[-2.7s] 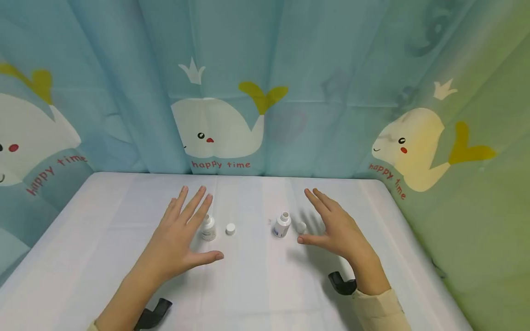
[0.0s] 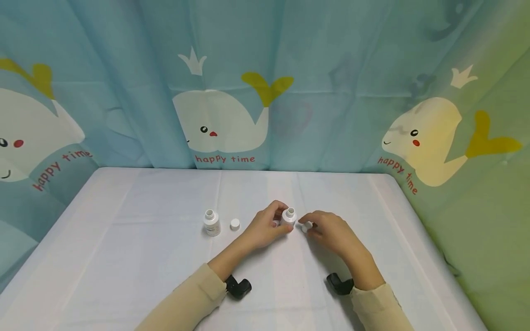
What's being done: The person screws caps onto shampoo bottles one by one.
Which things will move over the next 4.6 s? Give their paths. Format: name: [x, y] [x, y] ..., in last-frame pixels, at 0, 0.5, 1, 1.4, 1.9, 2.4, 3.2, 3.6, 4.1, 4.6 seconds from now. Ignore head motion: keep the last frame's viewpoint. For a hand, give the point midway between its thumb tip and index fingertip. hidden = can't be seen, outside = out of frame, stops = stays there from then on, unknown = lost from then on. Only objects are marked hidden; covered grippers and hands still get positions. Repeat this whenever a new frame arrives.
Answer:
small white bottle with blue label: [288, 220] [276, 225] [268, 230] [266, 237] stops
white bottle cap: [307, 225] [303, 221] [287, 221] [280, 229] stops
left hand: [291, 219] [279, 224] [272, 232] [273, 238] stops
right hand: [305, 229] [297, 225] [288, 224] [282, 230] [278, 235] [279, 233] [278, 237] [278, 234] [279, 234] [276, 236]

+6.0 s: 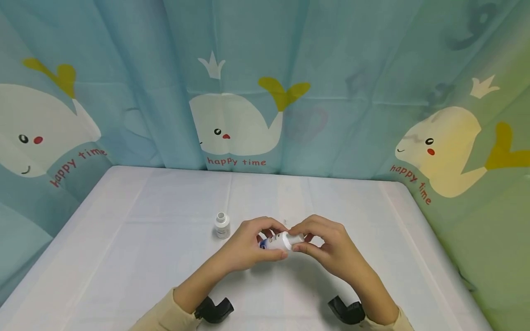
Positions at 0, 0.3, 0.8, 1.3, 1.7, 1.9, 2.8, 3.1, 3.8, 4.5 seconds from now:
small white bottle with blue label: [277, 242] [277, 240] [285, 239] [290, 229] [300, 221] [303, 220] [305, 224] stops
white bottle cap: [296, 238] [297, 236] [299, 230] [293, 210] [303, 206] [307, 208] [310, 215] stops
left hand: [288, 245] [289, 244] [293, 237] [291, 227] [297, 213] [301, 214] [304, 218] [298, 213] [218, 201] [207, 215]
right hand: [291, 244] [292, 241] [297, 232] [297, 228] [303, 220] [306, 220] [308, 222] [314, 214] [281, 212] [243, 230]

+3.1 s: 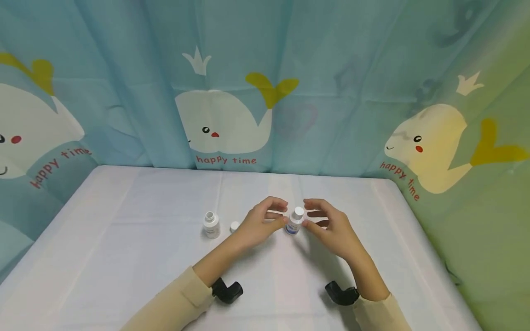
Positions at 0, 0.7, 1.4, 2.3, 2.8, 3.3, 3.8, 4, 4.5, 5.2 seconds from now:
small white bottle with blue label: [211, 225] [211, 225] [211, 225] [211, 226] [212, 223] [234, 218] [242, 232] [242, 232] [242, 235] [239, 235]
white bottle cap: [234, 226] [234, 226] [234, 226] [237, 231] [239, 234] [261, 211] [257, 221] [256, 224] stops
left hand: [288, 212] [205, 201] [195, 215] [212, 225] [215, 223] [236, 217] [246, 234] stops
right hand: [304, 212] [269, 211] [232, 229] [227, 239] [235, 236] [258, 214] [256, 221] [253, 224] [250, 227] [248, 230]

